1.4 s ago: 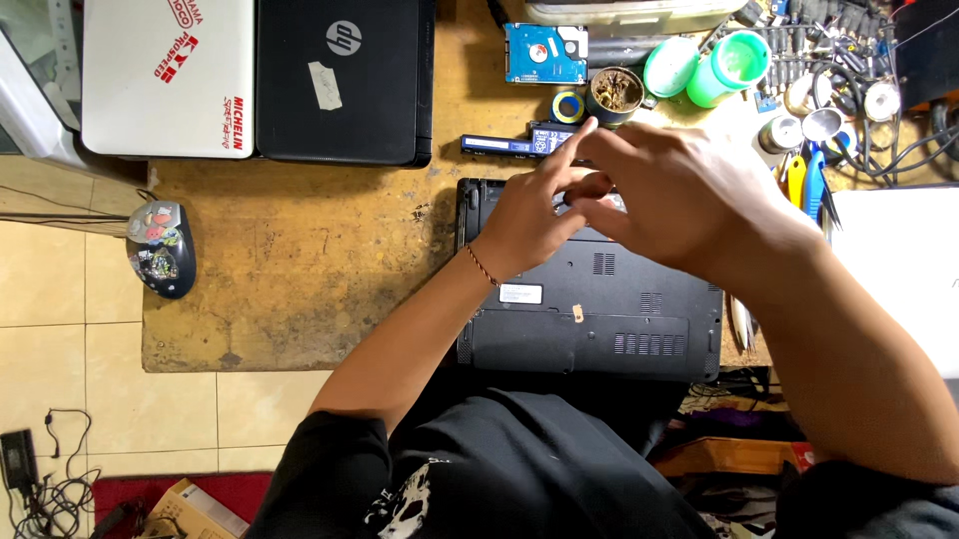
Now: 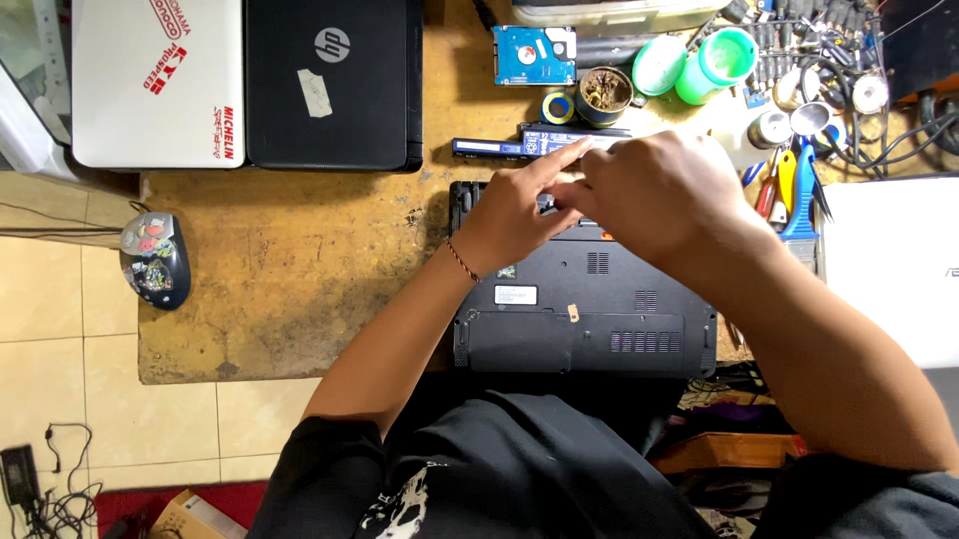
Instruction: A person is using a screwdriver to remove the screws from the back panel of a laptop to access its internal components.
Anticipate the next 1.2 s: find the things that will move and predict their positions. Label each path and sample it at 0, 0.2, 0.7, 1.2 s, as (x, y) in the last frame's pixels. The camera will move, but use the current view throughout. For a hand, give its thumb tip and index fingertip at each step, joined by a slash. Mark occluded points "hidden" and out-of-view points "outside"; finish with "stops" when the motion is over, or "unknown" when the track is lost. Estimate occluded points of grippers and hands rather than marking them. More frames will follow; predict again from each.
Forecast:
small screwdriver: (569, 180) (564, 188) (541, 187) (596, 187)
left hand: (577, 209)/(588, 142) (578, 216)/(584, 153) (513, 204)/(524, 171) (403, 206)/(407, 199)
right hand: (555, 189)/(611, 189) (564, 219)/(590, 178) (565, 207)/(572, 205) (608, 195)/(620, 182)

